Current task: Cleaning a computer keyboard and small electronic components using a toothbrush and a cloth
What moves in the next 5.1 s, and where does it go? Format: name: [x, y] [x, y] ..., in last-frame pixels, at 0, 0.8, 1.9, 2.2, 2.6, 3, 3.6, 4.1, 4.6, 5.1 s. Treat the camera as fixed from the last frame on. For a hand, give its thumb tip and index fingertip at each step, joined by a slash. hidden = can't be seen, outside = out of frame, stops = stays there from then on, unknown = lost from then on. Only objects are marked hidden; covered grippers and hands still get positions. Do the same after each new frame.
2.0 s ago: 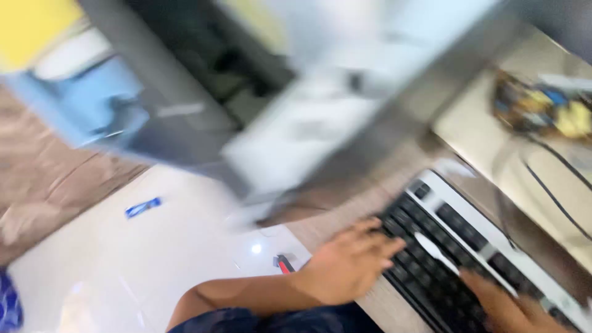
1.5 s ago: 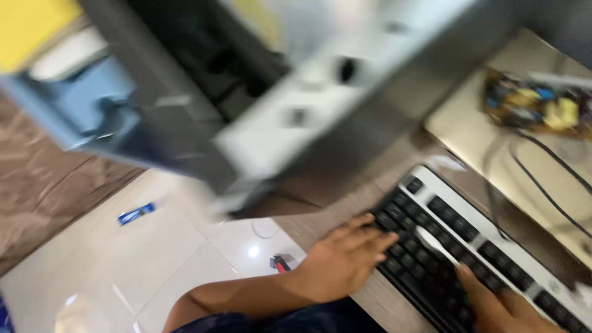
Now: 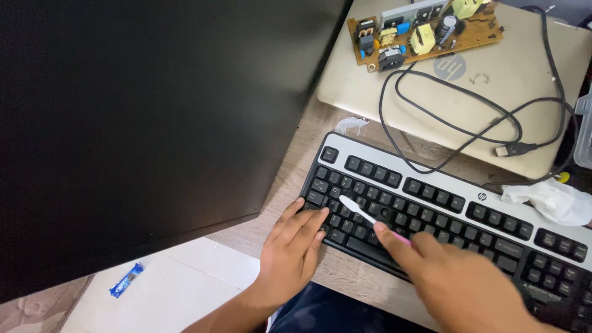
pink and white toothbrush: [387, 230] [388, 225] [395, 217] [389, 230] [390, 214] [391, 213] [409, 213] [394, 227] [393, 223] [392, 221]
right hand: [429, 277]/[380, 229] [437, 269]/[384, 225] [431, 255]/[388, 214] [428, 269]/[382, 230] [433, 251]/[384, 212] [441, 251]/[382, 209] [449, 255]/[402, 210] [450, 270]/[387, 225] [444, 261]/[385, 221] [446, 260]/[379, 218]

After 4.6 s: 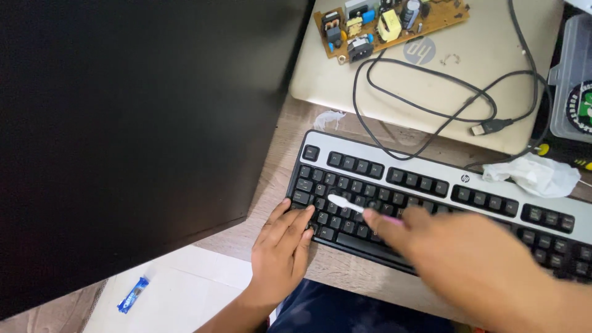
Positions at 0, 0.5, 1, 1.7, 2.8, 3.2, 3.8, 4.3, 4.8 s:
pink and white toothbrush: [377, 216] [377, 214] [379, 201] [559, 197] [517, 206] [537, 212] [533, 203] [534, 207] [522, 201]
left hand: [304, 231]/[311, 210] [306, 232]/[310, 209] [306, 232]/[312, 210] [310, 236]/[316, 215] [467, 174]/[478, 151] [467, 173]/[477, 150] [472, 176]/[484, 150] [468, 174]/[470, 153] [465, 172]/[461, 160]
right hand: [431, 248]/[370, 214] [433, 247]/[365, 211] [429, 232]/[368, 199] [575, 220]/[554, 163] [522, 218]/[507, 188] [542, 224]/[522, 191] [534, 219]/[531, 184] [532, 222]/[530, 190] [529, 221]/[518, 191]

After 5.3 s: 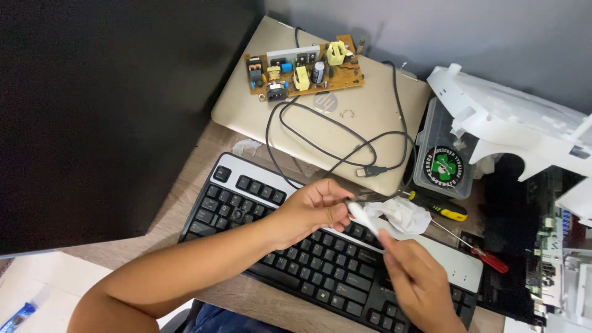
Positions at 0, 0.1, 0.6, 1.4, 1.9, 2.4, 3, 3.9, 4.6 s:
pink and white toothbrush: [383, 240] [381, 235] [388, 235] [396, 239] [381, 239] [382, 240] [393, 240] [381, 239] [379, 240]
left hand: [345, 212]/[349, 201] [345, 213]/[348, 199] [347, 213]/[349, 194] [340, 204]/[351, 195] [340, 198]/[349, 194] [345, 215]/[352, 197] [345, 210]/[349, 199] [345, 207]/[356, 189] [342, 206]/[353, 192]
right hand: [387, 258]/[383, 233] [387, 257]/[381, 230] [392, 253]/[387, 225] [397, 252]/[395, 226] [385, 258]/[380, 231] [386, 257]/[381, 232] [394, 257]/[393, 232] [386, 254]/[379, 228] [384, 255]/[378, 230]

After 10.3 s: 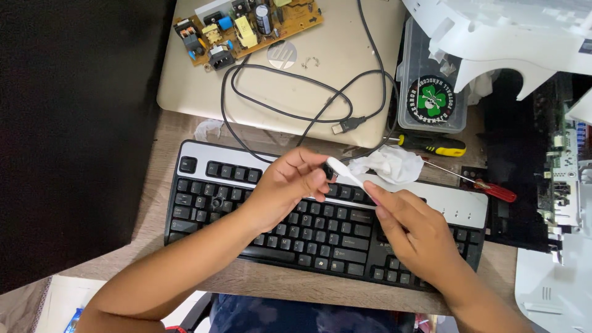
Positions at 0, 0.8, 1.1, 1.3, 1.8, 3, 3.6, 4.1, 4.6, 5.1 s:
pink and white toothbrush: [372, 194] [371, 195] [370, 194] [373, 194] [370, 194] [369, 196] [369, 194] [425, 163] [431, 146] [430, 162]
small black keycap: [327, 170] [324, 167] [323, 165] [329, 172] [321, 163] [316, 164] [323, 159] stops
crumpled white cloth: [392, 164] [392, 164] [392, 164] [392, 164] [392, 164] [392, 164] [392, 164] [392, 164] [392, 164] [379, 161]
left hand: [321, 177]/[327, 165] [319, 176]/[324, 161] [319, 175]/[322, 157] [324, 181]/[328, 165] [317, 171]/[323, 155] [318, 173]/[327, 153] [319, 168]/[331, 147] stops
right hand: [380, 213]/[368, 184] [381, 212]/[368, 185] [381, 213]/[366, 185] [381, 212]/[369, 184] [380, 214]/[366, 186] [377, 217]/[364, 191] [379, 213]/[366, 186] [424, 188]/[423, 158] [427, 179]/[441, 140] [381, 200]/[374, 167]

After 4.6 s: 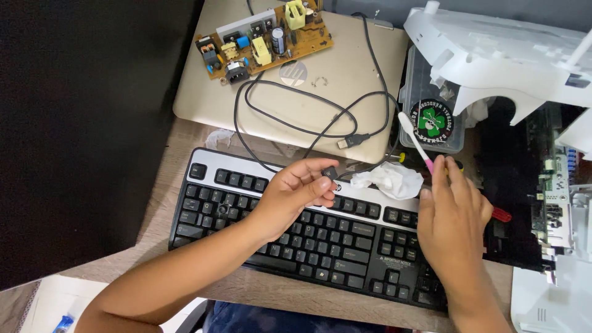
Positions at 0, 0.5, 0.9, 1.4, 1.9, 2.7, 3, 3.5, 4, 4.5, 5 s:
pink and white toothbrush: [430, 165] [429, 180] stops
small black keycap: [329, 173] [330, 173] [346, 201] [350, 207] hidden hidden hidden hidden hidden [351, 212] hidden
crumpled white cloth: [392, 179] [381, 177] [377, 194] [402, 206] [370, 200] [357, 193] [348, 206] [353, 202] [358, 202] [379, 191] [358, 197]
left hand: [327, 184]/[335, 164] [328, 183]/[336, 164] [344, 211]/[351, 192] [347, 216]/[359, 197] [344, 207]/[347, 183] [348, 233]/[346, 216] [350, 240]/[341, 231] [347, 230]/[347, 221] [348, 226]/[346, 213] [345, 221]/[350, 204] [347, 229]/[346, 213]
right hand: [427, 195]/[440, 160] [382, 214]/[376, 182] [387, 221]/[392, 210] [413, 217]/[417, 198] [377, 214]/[379, 202] [359, 232]/[353, 224] [353, 236]/[343, 232] [357, 233]/[351, 222] [357, 229]/[361, 228] [369, 221]/[370, 213] [356, 223]/[349, 220]

